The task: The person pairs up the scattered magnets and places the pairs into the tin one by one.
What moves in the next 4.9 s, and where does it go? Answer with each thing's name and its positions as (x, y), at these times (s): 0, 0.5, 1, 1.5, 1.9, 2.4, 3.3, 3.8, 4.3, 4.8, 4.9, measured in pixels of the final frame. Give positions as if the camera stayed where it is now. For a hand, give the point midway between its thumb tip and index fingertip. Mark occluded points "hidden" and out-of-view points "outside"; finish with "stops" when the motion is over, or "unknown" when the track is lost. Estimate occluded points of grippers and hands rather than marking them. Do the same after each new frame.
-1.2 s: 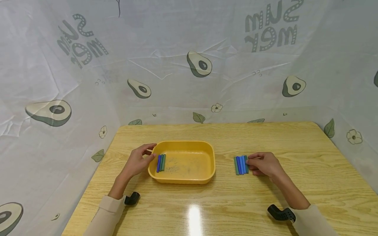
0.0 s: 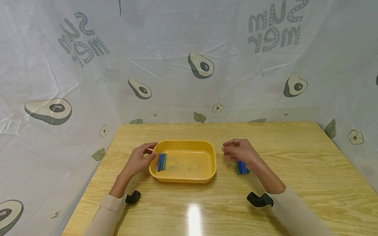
green chalk stick: (165, 161) (165, 161) (165, 161) (165, 161) (165, 161) (165, 161) (165, 162) (164, 162) (167, 159) (174, 154) (175, 154)
right hand: (227, 147) (210, 146) (194, 147) (180, 150) (173, 155) (168, 159) (167, 162) (168, 162) (170, 157) (177, 152) (178, 152)

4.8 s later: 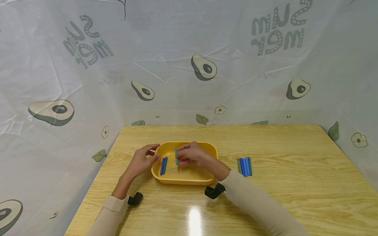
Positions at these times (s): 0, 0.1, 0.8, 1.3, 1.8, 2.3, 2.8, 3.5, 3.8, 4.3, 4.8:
green chalk stick: (177, 156) (178, 155) (188, 154) (200, 152) (213, 152) (228, 154) (249, 157) (260, 161) (259, 164) (258, 166) (257, 168)
right hand: (179, 154) (180, 153) (191, 150) (203, 150) (217, 150) (232, 152) (252, 154) (262, 158) (261, 160) (259, 164) (259, 165)

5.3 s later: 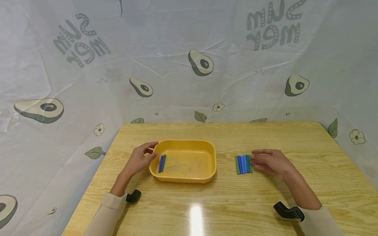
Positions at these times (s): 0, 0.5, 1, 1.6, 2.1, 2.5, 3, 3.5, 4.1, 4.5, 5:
right hand: (256, 154) (247, 148) (225, 143) (201, 144) (187, 150) (178, 154) (170, 160) (167, 162) (166, 163) (166, 163) (165, 160)

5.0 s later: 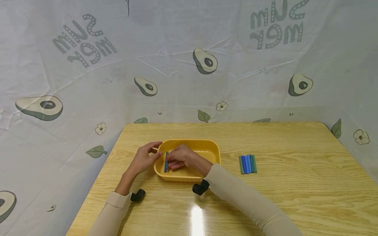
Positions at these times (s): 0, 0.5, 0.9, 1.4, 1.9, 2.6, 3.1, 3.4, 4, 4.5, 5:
dark teal chalk stick: (167, 161) (174, 154) (180, 152) (192, 151) (210, 152) (242, 154) (255, 155) (258, 156) (263, 160) (261, 162) (258, 163)
right hand: (170, 159) (176, 152) (183, 150) (196, 149) (214, 149) (246, 151) (258, 152) (262, 154) (266, 157) (264, 159) (263, 160)

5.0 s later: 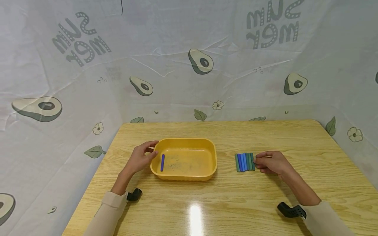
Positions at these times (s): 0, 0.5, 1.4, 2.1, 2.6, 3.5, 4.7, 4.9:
right hand: (259, 159) (259, 157) (247, 149) (222, 145) (202, 144) (181, 148) (164, 161) (164, 162)

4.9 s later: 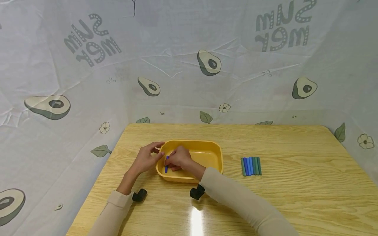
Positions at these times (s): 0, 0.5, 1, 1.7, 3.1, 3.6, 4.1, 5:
dark blue chalk stick: (167, 164) (166, 164) (167, 163) (170, 156) (202, 150) (224, 150) (246, 151) (265, 163)
right hand: (169, 163) (170, 164) (170, 163) (172, 153) (205, 147) (228, 148) (251, 149) (268, 160)

